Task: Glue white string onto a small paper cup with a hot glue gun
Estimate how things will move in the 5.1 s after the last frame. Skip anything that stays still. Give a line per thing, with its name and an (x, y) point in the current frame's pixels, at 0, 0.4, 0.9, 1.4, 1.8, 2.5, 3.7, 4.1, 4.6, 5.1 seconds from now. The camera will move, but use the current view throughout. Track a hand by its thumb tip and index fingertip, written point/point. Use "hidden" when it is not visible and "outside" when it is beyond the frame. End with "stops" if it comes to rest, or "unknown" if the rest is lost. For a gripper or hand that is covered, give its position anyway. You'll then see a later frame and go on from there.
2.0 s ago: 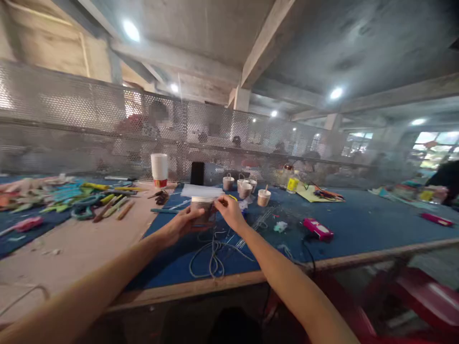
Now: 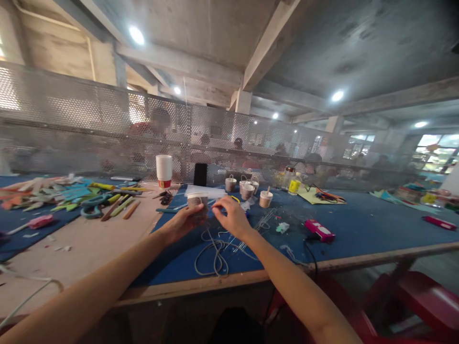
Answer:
blue hot glue gun: hidden (236, 213) (236, 202) (235, 194) (226, 205) stops
right hand: (215, 208)/(213, 208) (240, 215)/(247, 215) (240, 202)/(244, 212) (231, 204)/(230, 206) (223, 214)/(223, 210) (222, 215)/(225, 210) (223, 214)/(226, 209) stops

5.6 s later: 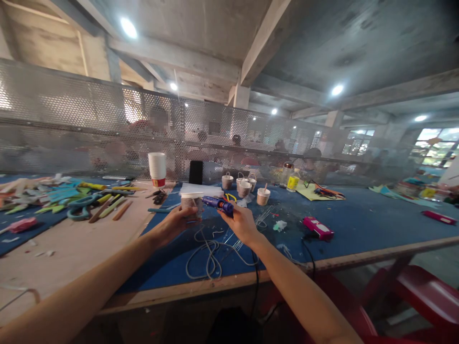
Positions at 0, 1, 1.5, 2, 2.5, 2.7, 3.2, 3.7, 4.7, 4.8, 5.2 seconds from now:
blue hot glue gun: (220, 204) (231, 192) (232, 207) hidden hidden hidden hidden hidden hidden hidden hidden
left hand: (199, 209)/(199, 207) (196, 208)/(198, 205) (194, 207)/(199, 203) (198, 207)/(200, 204) (199, 206)/(202, 204) (199, 207)/(203, 204) (200, 207)/(206, 203) stops
right hand: (219, 212)/(223, 208) (228, 200)/(230, 202) (230, 213)/(239, 220) (212, 208)/(214, 209) (204, 207)/(207, 205) (206, 207)/(208, 206) (211, 199)/(212, 202) stops

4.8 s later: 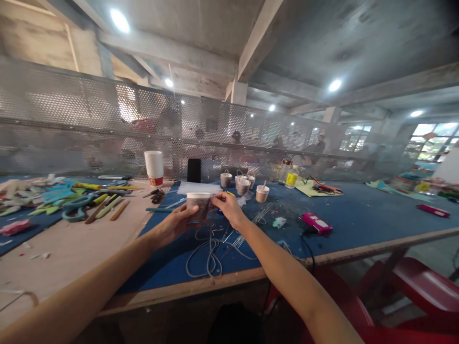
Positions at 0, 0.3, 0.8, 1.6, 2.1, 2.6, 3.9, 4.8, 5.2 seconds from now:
small paper cup wrapped in string: (198, 205) (198, 205) (196, 206) (195, 206) (195, 207) (195, 207) (190, 206) stops
blue hot glue gun: hidden hidden hidden (230, 215) (230, 215) (230, 215) (235, 215) (231, 190) (230, 191)
left hand: (200, 207)/(206, 202) (200, 206)/(205, 200) (203, 209)/(206, 204) (200, 209)/(203, 205) (201, 209)/(203, 206) (201, 208)/(204, 204) (198, 211)/(197, 205) stops
right hand: (210, 198)/(212, 201) (210, 198)/(212, 200) (206, 202)/(209, 203) (347, 290)/(308, 325) unknown

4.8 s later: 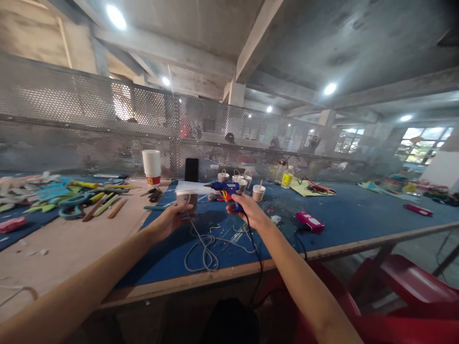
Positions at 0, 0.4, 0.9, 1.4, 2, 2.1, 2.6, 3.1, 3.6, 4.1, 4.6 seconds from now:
blue hot glue gun: (229, 189) (227, 190) (228, 193) (221, 200) (219, 204) stops
right hand: (232, 195)/(230, 196) (224, 198)/(224, 200) (226, 200)/(225, 197) (216, 208)/(217, 205) stops

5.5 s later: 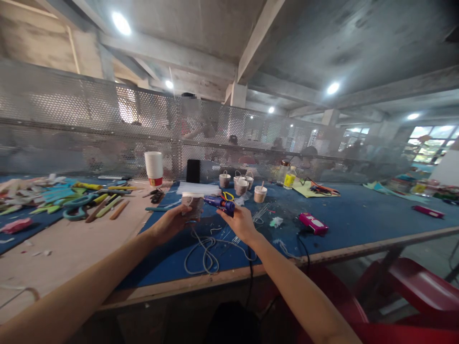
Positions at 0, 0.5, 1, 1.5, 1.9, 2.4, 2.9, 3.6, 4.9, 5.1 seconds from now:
blue hot glue gun: (222, 204) (223, 203) (234, 196) (231, 212) hidden hidden hidden hidden hidden hidden
right hand: (218, 211)/(220, 206) (219, 210)/(220, 208) (232, 199)/(233, 206) (232, 212)/(240, 215) (195, 212)/(202, 210) (202, 207)/(205, 205) (207, 199)/(208, 201) stops

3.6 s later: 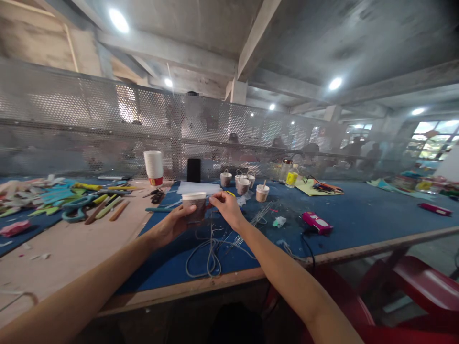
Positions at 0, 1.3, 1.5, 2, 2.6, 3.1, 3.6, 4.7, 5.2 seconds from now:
small paper cup wrapped in string: (194, 205) (196, 207) (197, 208) (196, 207) (197, 207) (197, 206) (189, 204) (186, 200) (178, 196)
white string: (212, 251) (212, 251) (212, 252) (212, 251) (211, 250) (211, 251) (211, 248) (202, 251) (215, 246)
left hand: (197, 206)/(206, 201) (198, 209)/(207, 201) (199, 210)/(207, 202) (198, 209)/(205, 203) (202, 209)/(205, 205) (201, 209)/(207, 204) (196, 204)/(200, 203) (188, 200)/(192, 201) (182, 196)/(186, 194)
right hand: (209, 198)/(211, 200) (208, 199)/(211, 202) (208, 199)/(211, 203) (207, 199)/(210, 202) (207, 201)/(210, 202) (207, 201)/(210, 203) (199, 212)/(202, 206) (193, 236)/(195, 222) (215, 240)/(216, 236)

